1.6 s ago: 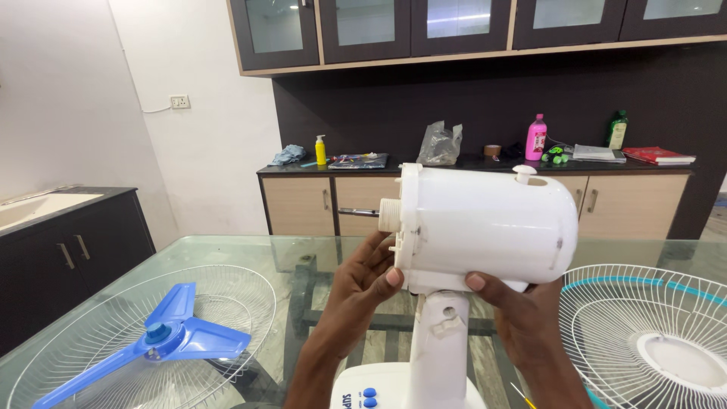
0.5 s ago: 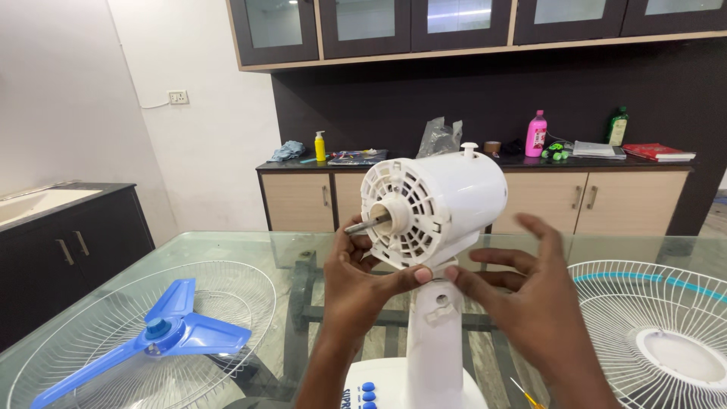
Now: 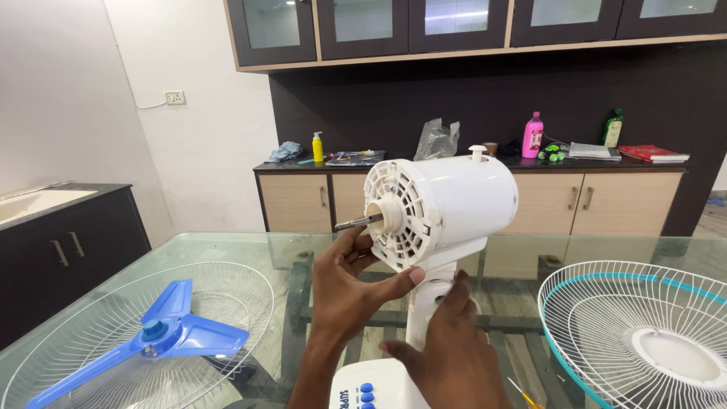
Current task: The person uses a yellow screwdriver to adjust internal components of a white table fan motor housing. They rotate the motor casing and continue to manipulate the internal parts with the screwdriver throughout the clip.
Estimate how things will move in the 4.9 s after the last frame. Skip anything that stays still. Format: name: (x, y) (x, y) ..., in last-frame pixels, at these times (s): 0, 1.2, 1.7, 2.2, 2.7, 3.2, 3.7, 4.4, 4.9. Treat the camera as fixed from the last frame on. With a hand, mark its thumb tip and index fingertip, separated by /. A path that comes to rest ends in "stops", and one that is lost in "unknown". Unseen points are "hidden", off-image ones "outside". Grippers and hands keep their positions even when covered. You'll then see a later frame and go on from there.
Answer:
white table fan motor housing on its stand: (443, 212) (430, 212) (429, 213) (428, 214) (426, 213) (425, 212) (428, 213) (422, 208) (417, 204)
left hand: (419, 275)/(382, 227) (408, 263)/(363, 214) (408, 264)/(367, 217) (411, 283)/(367, 222) (426, 277)/(370, 224) (422, 274)/(372, 227) (430, 279)/(368, 201) (437, 273)/(376, 211) (437, 277)/(391, 215)
right hand: (386, 345)/(471, 276) (416, 330)/(423, 267) (454, 289)/(467, 266) (461, 269)/(465, 258) (450, 269)/(463, 261) (458, 264)/(483, 248) (457, 269)/(489, 210) (393, 255)/(477, 150) (399, 252)/(463, 158)

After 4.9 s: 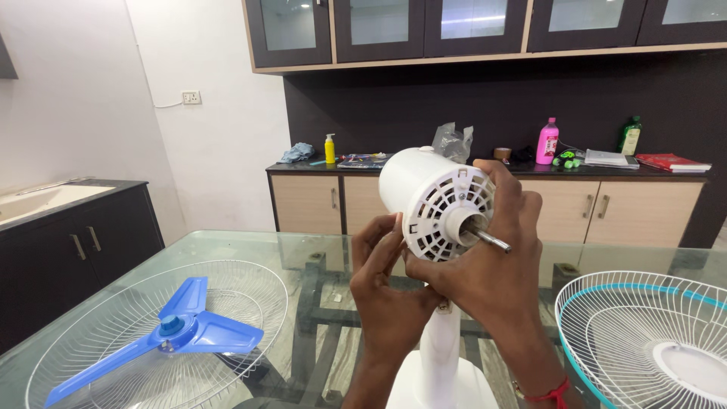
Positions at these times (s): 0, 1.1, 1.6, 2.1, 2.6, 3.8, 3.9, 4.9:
left hand: (455, 280)/(411, 217) (446, 278)/(398, 215) (435, 276)/(395, 215) (407, 234)/(391, 206) (405, 229)/(393, 200) (428, 258)/(401, 216) (424, 256)/(397, 215) (424, 282)/(425, 262)
right hand: (418, 254)/(486, 162) (406, 256)/(484, 162) (392, 269)/(499, 167) (487, 244)/(476, 174) (484, 197)/(463, 168) (487, 249)/(491, 222) (485, 250)/(495, 225) (464, 279)/(461, 256)

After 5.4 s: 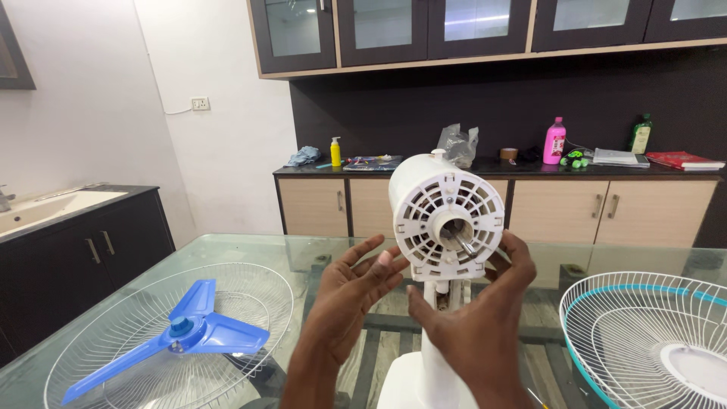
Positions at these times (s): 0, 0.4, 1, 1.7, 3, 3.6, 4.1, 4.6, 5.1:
white table fan motor housing on its stand: (446, 218) (449, 216) (432, 222) (419, 229) (420, 229) (424, 231) (442, 225) (443, 222) (452, 222)
left hand: (390, 257)/(384, 239) (412, 263)/(390, 215) (425, 280)/(363, 210) (422, 292)/(351, 212) (421, 284)/(358, 218) (430, 295)/(355, 207) (415, 288)/(389, 233) (404, 273)/(403, 259) (451, 294)/(381, 218)
right hand: (415, 294)/(505, 236) (414, 283)/(461, 248) (434, 289)/(474, 258) (429, 298)/(466, 257) (425, 296)/(468, 265) (466, 288)/(525, 249) (471, 287)/(476, 265) (459, 292)/(474, 275) (491, 265)/(546, 212)

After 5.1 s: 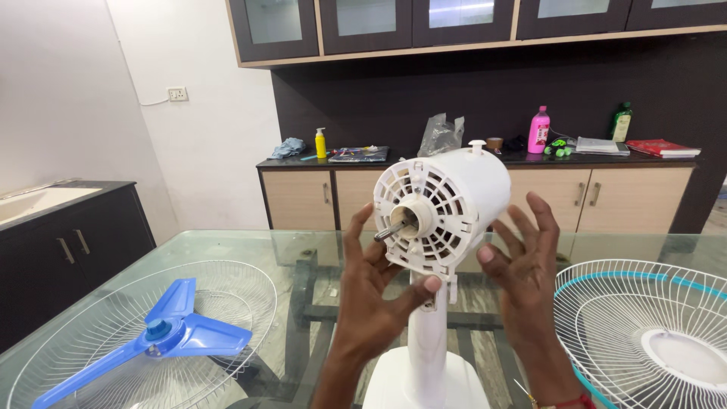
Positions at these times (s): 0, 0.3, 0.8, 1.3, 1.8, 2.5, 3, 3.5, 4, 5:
white table fan motor housing on its stand: (441, 210) (450, 209) (454, 210) (447, 207) (447, 205) (430, 204) (425, 205) (405, 202) (405, 204) (432, 204)
left hand: (440, 283)/(368, 208) (446, 277)/(411, 220) (446, 278)/(410, 223) (446, 277)/(363, 194) (408, 234)/(381, 189) (410, 232)/(391, 208) (417, 246)/(341, 193) (417, 245)/(348, 186) (428, 248)/(371, 182) (399, 231)/(385, 189)
right hand: (480, 252)/(535, 198) (458, 264)/(519, 189) (455, 267)/(526, 194) (476, 253)/(517, 188) (465, 245)/(523, 177) (481, 228)/(491, 183) (505, 243)/(521, 189) (407, 213)/(393, 185) (420, 207)/(393, 200) (466, 172)/(452, 153)

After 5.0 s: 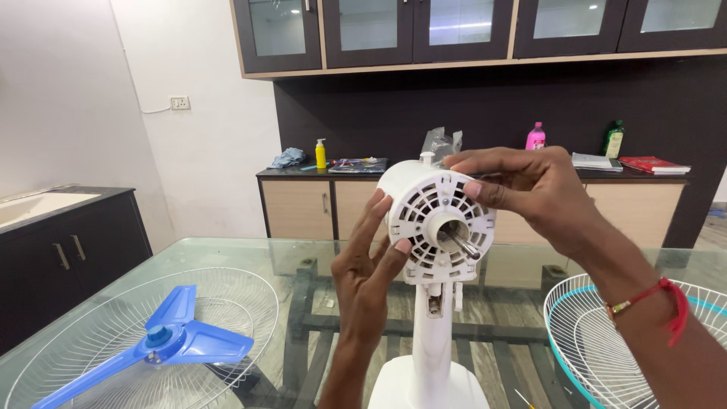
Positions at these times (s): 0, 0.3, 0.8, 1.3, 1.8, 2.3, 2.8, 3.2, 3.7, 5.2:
left hand: (404, 246)/(390, 203) (401, 246)/(388, 198) (418, 194)/(408, 175) (431, 200)/(419, 182) (426, 184)/(422, 169) (424, 257)/(381, 205) (463, 279)/(377, 217) (456, 284)/(385, 215) (462, 286)/(415, 226) (460, 283)/(410, 221)
right hand: (471, 189)/(456, 170) (469, 190)/(450, 174) (489, 181)/(450, 173) (463, 184)/(439, 177) (453, 181)/(434, 171) (499, 229)/(480, 196) (489, 268)/(481, 229) (488, 267)/(488, 212) (465, 276)/(496, 204) (470, 280)/(485, 227)

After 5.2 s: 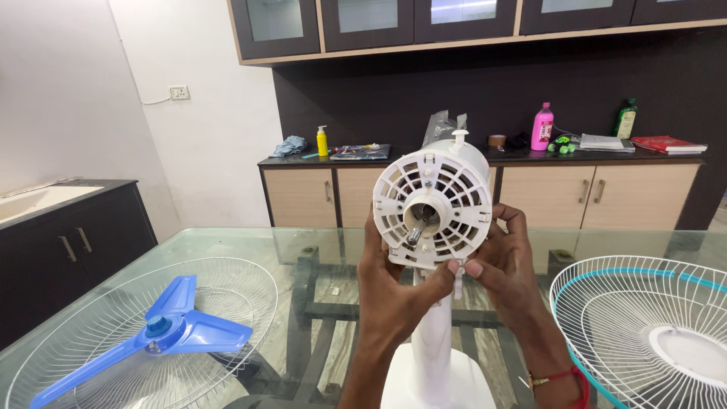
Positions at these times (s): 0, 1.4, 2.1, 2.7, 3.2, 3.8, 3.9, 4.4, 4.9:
white table fan motor housing on its stand: (434, 204) (438, 207) (410, 208) (410, 208) (411, 208) (407, 207) (407, 207) (408, 207) (417, 205)
left hand: (456, 265)/(404, 202) (424, 278)/(384, 209) (421, 291)/(333, 197) (423, 286)/(333, 191) (423, 286)/(337, 191) (418, 283)/(333, 193) (419, 282)/(334, 191) (419, 282)/(335, 192) (412, 278)/(348, 195)
right hand: (467, 263)/(484, 208) (462, 255)/(470, 199) (422, 270)/(439, 220) (423, 270)/(434, 227) (421, 270)/(454, 202) (420, 271)/(470, 193) (419, 271)/(470, 193) (418, 271)/(479, 196) (432, 260)/(466, 198)

